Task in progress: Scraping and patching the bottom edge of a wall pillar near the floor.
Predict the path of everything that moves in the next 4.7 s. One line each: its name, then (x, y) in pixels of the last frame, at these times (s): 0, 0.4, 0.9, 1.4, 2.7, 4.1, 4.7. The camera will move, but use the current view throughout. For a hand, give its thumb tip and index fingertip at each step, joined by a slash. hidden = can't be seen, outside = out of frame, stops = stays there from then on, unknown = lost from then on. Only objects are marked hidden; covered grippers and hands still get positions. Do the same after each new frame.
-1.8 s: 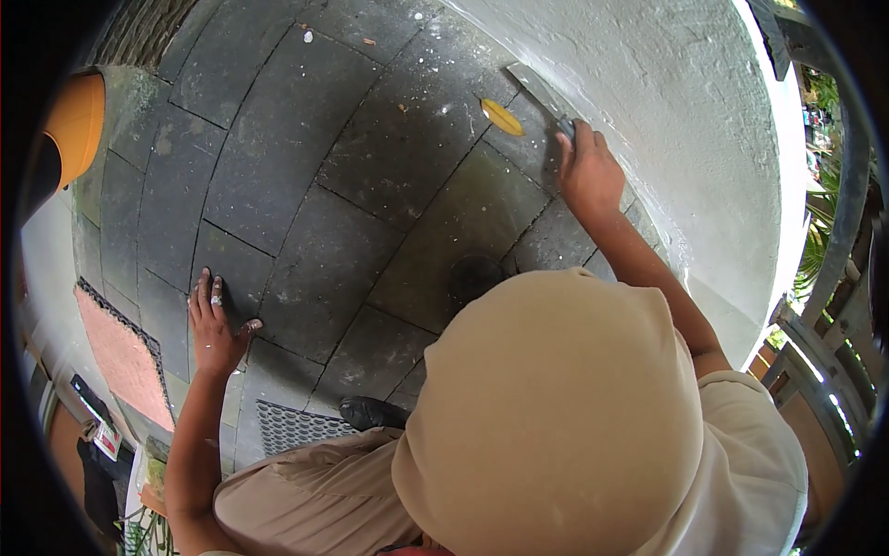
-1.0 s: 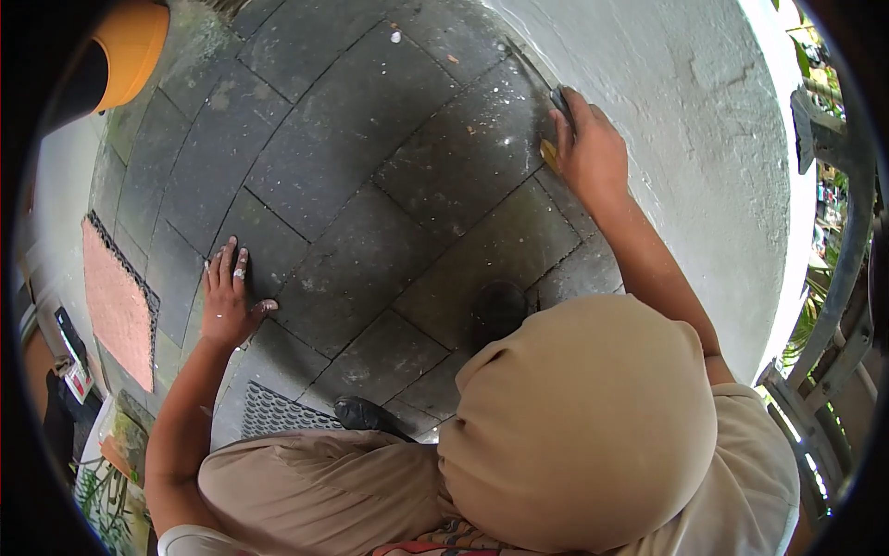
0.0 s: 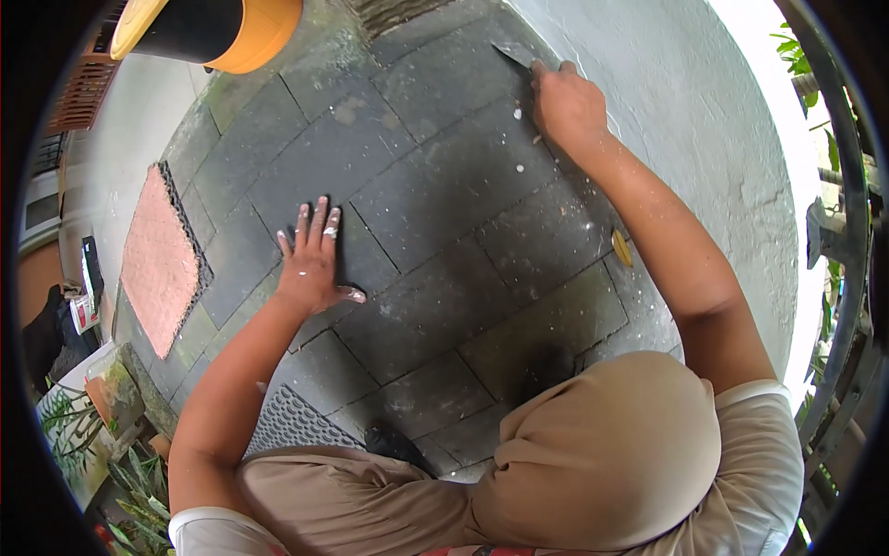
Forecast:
metal putty knife with dark handle: (525, 65) (527, 34) (505, 20) (511, 19) (509, 22) (576, 150) (574, 120)
left hand: (357, 301)/(335, 208) (377, 310)/(345, 210) (378, 312)/(342, 213) (380, 314)/(344, 217) (379, 312)/(344, 213) (371, 305)/(342, 205) (534, 161)/(518, 116)
right hand: (539, 83)/(539, 72) (536, 40)/(537, 29) (529, 47)/(521, 26) (539, 50)/(526, 26) (537, 45)/(526, 30) (595, 192)/(594, 157) (581, 158)/(586, 132)

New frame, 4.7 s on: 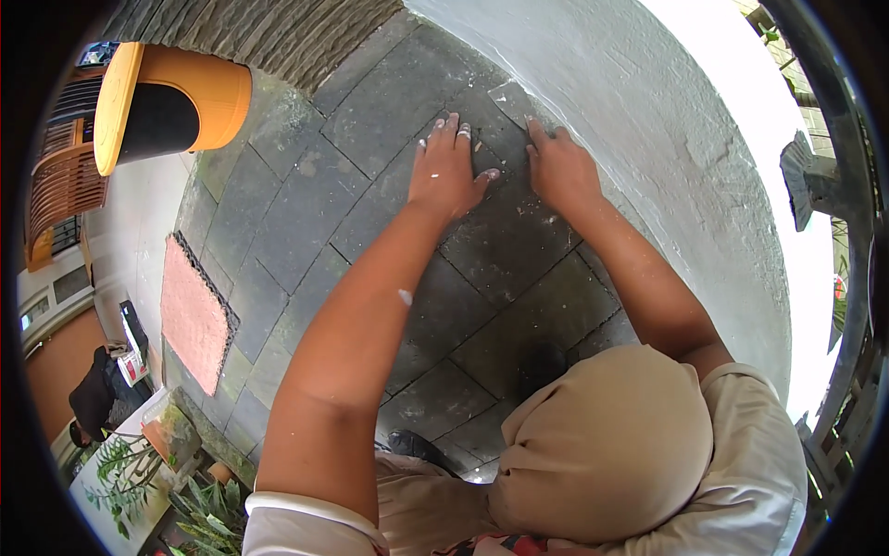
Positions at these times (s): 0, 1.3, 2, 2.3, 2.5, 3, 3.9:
metal putty knife with dark handle: (520, 114) (533, 132) (523, 168) (555, 261) (585, 269) (624, 10) outside
small white lump of putty: hidden (471, 147) (415, 105) hidden hidden hidden hidden
left hand: (488, 165)/(462, 126) (456, 173)/(468, 154) (424, 123)/(424, 107) outside (550, 6)/outside outside outside
right hand: (535, 151)/(536, 122) (549, 172)/(552, 144) (543, 203)/(552, 170) (565, 298)/(569, 272) (598, 306)/(594, 284) (688, 55)/(688, 114) (640, 20)/(637, 58)

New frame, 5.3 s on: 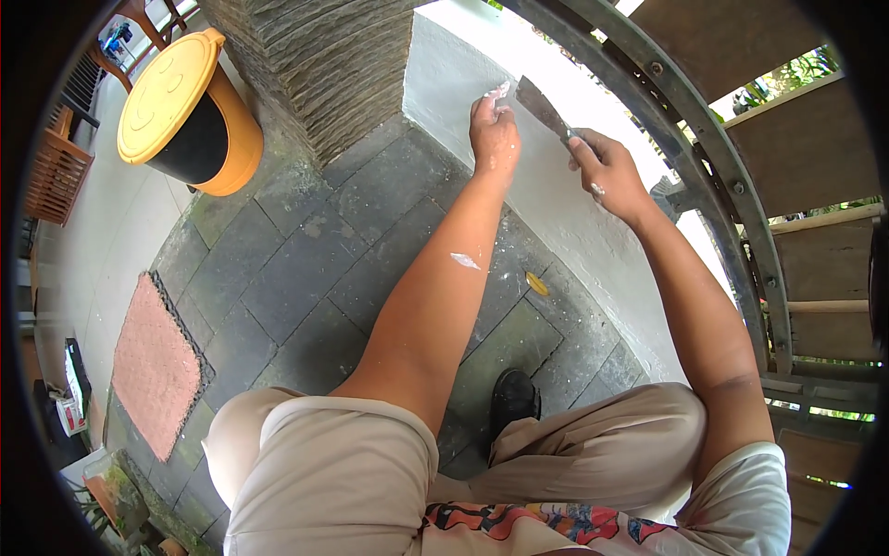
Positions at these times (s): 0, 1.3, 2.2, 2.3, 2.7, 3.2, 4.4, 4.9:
left hand: (508, 106)/(504, 93) (515, 98)/(515, 97) (521, 98)/(518, 101) (521, 97)/(516, 100) (521, 89)/(502, 94) (523, 86)/(501, 94) (525, 87)/(503, 95) (515, 96)/(504, 96)

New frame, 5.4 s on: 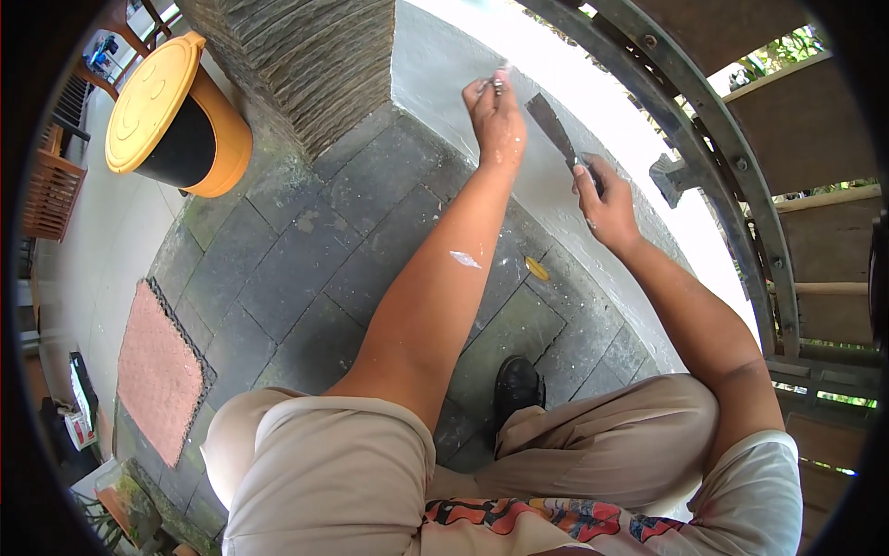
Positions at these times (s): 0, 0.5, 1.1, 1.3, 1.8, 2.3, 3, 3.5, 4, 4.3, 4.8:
metal putty knife with dark handle: (557, 135) (534, 99) (539, 92) (537, 91) (548, 100) (563, 84) (540, 87) (541, 87) (550, 81) (584, 74) (630, 105)
left hand: (506, 73)/(508, 74) (498, 72)/(504, 81) (521, 69)/(518, 82) (521, 69)/(518, 83) (527, 75)/(525, 89) (532, 87)/(502, 64) (526, 93)/(492, 68) (526, 92)/(494, 67) (525, 88)/(490, 69) (531, 77)/(493, 54) (529, 112)/(520, 78)
right hand: (576, 170)/(575, 166) (556, 124)/(555, 131) (557, 123)/(556, 130) (555, 123)/(555, 126) (564, 132)/(560, 134) (579, 120)/(574, 121) (563, 116)/(563, 118) (561, 118)/(566, 116) (569, 115)/(566, 116) (605, 114)/(610, 101) (618, 146)/(639, 134)

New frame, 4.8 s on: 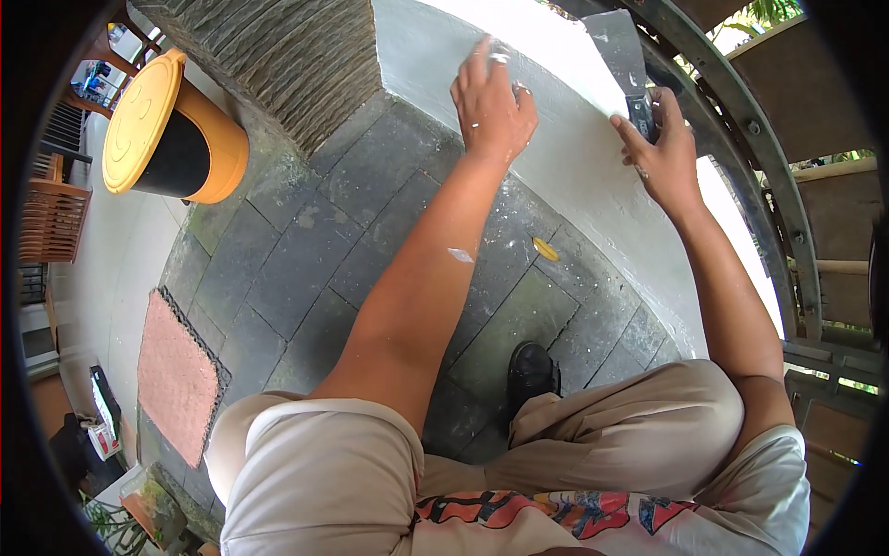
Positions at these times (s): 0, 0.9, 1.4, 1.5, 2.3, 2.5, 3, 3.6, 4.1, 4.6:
metal putty knife with dark handle: (626, 69) (573, 99) (570, 96) (571, 96) (567, 94) (565, 92) (563, 90) (551, 81) (572, 102) (564, 89)
left hand: (520, 86)/(506, 51) (550, 75)/(547, 88) (539, 72)/(548, 93) (545, 73)/(549, 92) (537, 70)/(549, 92) (536, 68)/(549, 91) (536, 64)/(543, 86) (525, 57)/(528, 77) (544, 82)/(550, 103) (534, 66)/(534, 81)
right hand: (617, 114)/(640, 100) (586, 137)/(598, 133) (582, 132)/(594, 127) (587, 133)/(599, 128) (583, 130)/(594, 124) (581, 128)/(592, 124) (577, 123)/(590, 119) (564, 112)/(579, 111) (583, 139)/(598, 136) (580, 126)/(592, 125)

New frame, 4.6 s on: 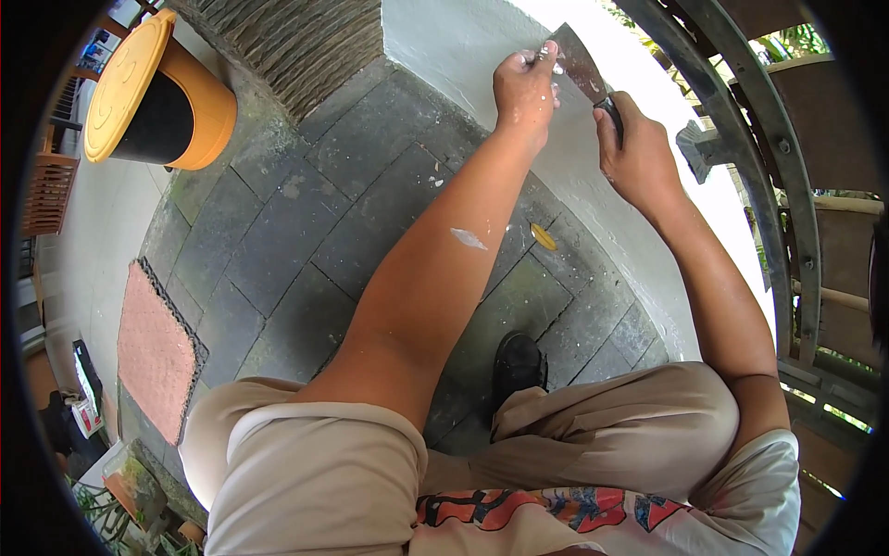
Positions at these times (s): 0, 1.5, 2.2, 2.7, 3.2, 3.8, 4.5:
metal putty knife with dark handle: (585, 72) (587, 77) (580, 77) (580, 66) (573, 62) (564, 54) (559, 48)
left hand: (555, 44)/(552, 60) (558, 48)/(554, 67) (548, 48)/(548, 71) (545, 38)/(545, 61) (546, 38)/(543, 56) (536, 28)/(535, 48) (532, 25)/(531, 47)
right hand: (599, 113)/(610, 113) (600, 115)/(613, 120) (593, 114)/(605, 117) (590, 102)/(604, 109) (585, 101)/(600, 107) (576, 90)/(592, 98) (570, 84)/(587, 95)

